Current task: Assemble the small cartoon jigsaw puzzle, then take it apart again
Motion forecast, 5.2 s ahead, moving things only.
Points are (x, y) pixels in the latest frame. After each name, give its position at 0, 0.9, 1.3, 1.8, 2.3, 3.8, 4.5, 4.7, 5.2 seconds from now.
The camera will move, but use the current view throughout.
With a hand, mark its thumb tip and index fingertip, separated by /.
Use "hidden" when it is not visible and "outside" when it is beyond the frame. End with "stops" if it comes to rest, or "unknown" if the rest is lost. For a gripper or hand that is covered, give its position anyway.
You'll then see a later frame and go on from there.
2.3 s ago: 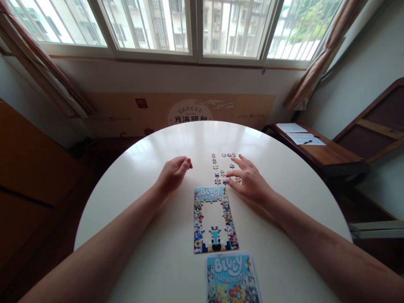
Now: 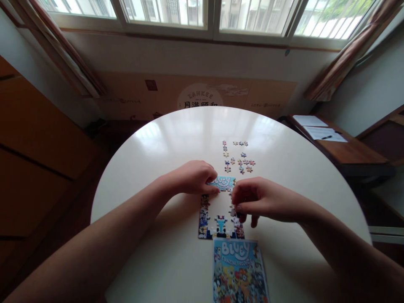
small light-colored jigsaw piece: (233, 208) (228, 218) (227, 220) stops
left hand: (216, 191)/(204, 186) (216, 207)/(204, 199) (219, 214)/(205, 207) (223, 217)/(208, 208) (224, 218)/(210, 211) (200, 201)/(190, 193) (215, 163)/(210, 166) (221, 164)/(225, 158) (219, 161)/(224, 156)
right hand: (236, 212)/(236, 209) (237, 222)/(232, 221) (239, 220)/(234, 222) (242, 217)/(241, 219) (238, 221)/(244, 222) (243, 204)/(253, 206) (246, 168)/(248, 173) (251, 162)/(251, 165) (250, 164)/(249, 167)

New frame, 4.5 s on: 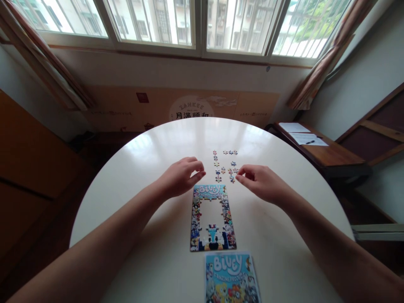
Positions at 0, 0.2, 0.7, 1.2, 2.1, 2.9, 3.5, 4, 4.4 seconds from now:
small blue-and-cream jigsaw piece: (218, 172) (218, 172) (218, 172) (196, 174) (188, 180) (207, 234) stops
left hand: (206, 174)/(202, 177) (212, 174)/(217, 168) (211, 172)/(216, 166) (199, 173)/(195, 178) (186, 182)/(185, 181) (203, 234)/(207, 239) (201, 233)/(207, 236) (198, 232)/(195, 226) (201, 237)/(195, 230)
right hand: (236, 178)/(239, 182) (241, 172)/(242, 175) (240, 173)/(240, 177) (241, 176)/(239, 177) (234, 205)/(225, 205) (246, 227)/(232, 236) (242, 234)/(237, 245) (234, 243)/(212, 252) (231, 243)/(213, 251)

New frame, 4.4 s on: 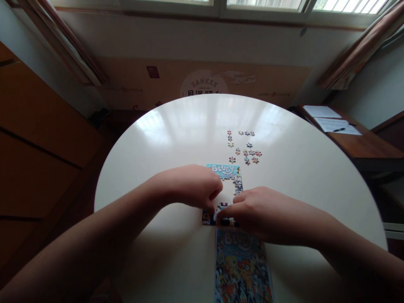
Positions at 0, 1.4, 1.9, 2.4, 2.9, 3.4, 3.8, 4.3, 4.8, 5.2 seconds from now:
small dark multicolored jigsaw piece: (247, 160) (247, 160) (247, 160) (245, 160) (247, 166) (252, 176) (257, 186) (240, 202) (234, 202) (233, 201)
left hand: (210, 212)/(205, 205) (197, 199)/(188, 197) (198, 201)/(188, 198) (204, 165)/(187, 170) (203, 167)/(188, 172) (204, 168)/(189, 171) (204, 168)/(188, 170) (203, 169)/(189, 171) (209, 172)/(193, 171) (224, 193)/(209, 192)
right hand: (240, 221)/(222, 226) (247, 194)/(261, 196) (247, 190)/(261, 194) (252, 162)/(240, 158) (249, 171)/(246, 170) (259, 178)/(256, 180) (263, 187)/(264, 186) (247, 202)/(244, 201) (242, 202)/(244, 198) (242, 201)/(242, 198)

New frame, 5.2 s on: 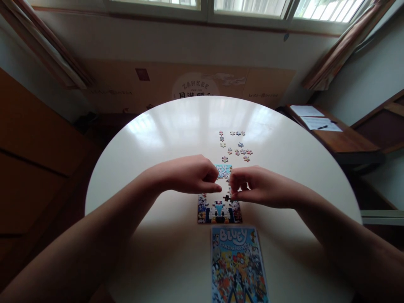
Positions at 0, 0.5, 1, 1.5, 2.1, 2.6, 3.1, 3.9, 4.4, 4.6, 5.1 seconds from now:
small dark multicolored jigsaw piece: (227, 198) (224, 193) (221, 191) (223, 183) (225, 181) (221, 188) (220, 189) (214, 197) (229, 188) (222, 190) (209, 195)
left hand: (218, 191)/(204, 191) (222, 189)/(223, 194) (223, 186)/(217, 192) (224, 178)/(215, 185) (223, 180)/(215, 186) (222, 189)/(213, 195) (221, 189)/(213, 195) (199, 190)/(191, 187) (200, 185)/(190, 183) (200, 186)/(190, 183) (202, 195)/(192, 188)
right hand: (235, 198)/(235, 196) (228, 195)/(231, 192) (227, 195)/(229, 194) (230, 191)/(231, 189) (230, 187)/(229, 185) (228, 194)/(225, 195) (229, 194)/(226, 196) (224, 201)/(221, 203) (236, 191)/(233, 192) (231, 194)/(228, 196) (220, 199)/(217, 203)

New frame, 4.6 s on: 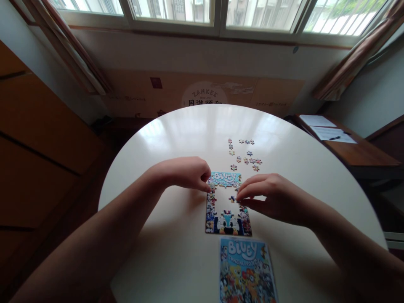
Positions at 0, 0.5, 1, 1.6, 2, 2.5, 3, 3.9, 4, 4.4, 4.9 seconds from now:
small dark multicolored jigsaw piece: (233, 199) (219, 204) (217, 207) (222, 201) (232, 210) (232, 210) (233, 209) (234, 207) (234, 205) (256, 181) (256, 184)
left hand: (209, 193)/(199, 190) (211, 202)/(201, 195) (208, 201)/(202, 195) (210, 202)/(202, 194) (210, 202)/(202, 193) (209, 200)/(201, 193) (209, 200)/(202, 193) (209, 199)/(202, 193) (209, 198)/(202, 191) (212, 181)/(202, 178) (212, 175)/(200, 172)
right hand: (242, 203)/(239, 205) (230, 208)/(226, 211) (227, 208)/(222, 213) (233, 205)/(228, 208) (242, 212)/(238, 214) (242, 213)/(240, 216) (242, 212)/(240, 216) (244, 211)/(240, 213) (244, 210)/(240, 212) (264, 185)/(259, 187) (265, 185)/(261, 189)

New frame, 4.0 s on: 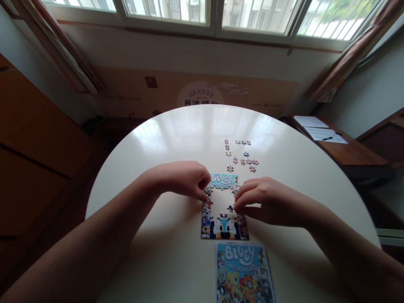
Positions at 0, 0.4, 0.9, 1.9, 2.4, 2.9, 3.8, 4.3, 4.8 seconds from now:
small dark multicolored jigsaw piece: (230, 208) (253, 183) (252, 185) (253, 185) (253, 185) (253, 185) (253, 185) (253, 185) hidden
small dark blue jigsaw piece: (246, 154) (246, 154) (246, 154) (246, 154) (246, 154) (245, 152) (257, 155) (263, 156) (235, 183)
left hand: (205, 201)/(198, 194) (208, 183)/(197, 180) (208, 177)/(196, 174) (202, 151)/(202, 152) (201, 150)/(202, 150) (201, 150)/(202, 151) (202, 151)/(204, 150) (204, 151)/(205, 150) (229, 180)/(231, 184)
right hand: (241, 213)/(237, 215) (261, 186)/(255, 189) (262, 187)/(257, 191) (266, 147)/(259, 144) (258, 148)/(248, 146) (256, 149)/(244, 151) (257, 157)/(254, 154) (262, 157)/(262, 155) (239, 189)/(231, 162)

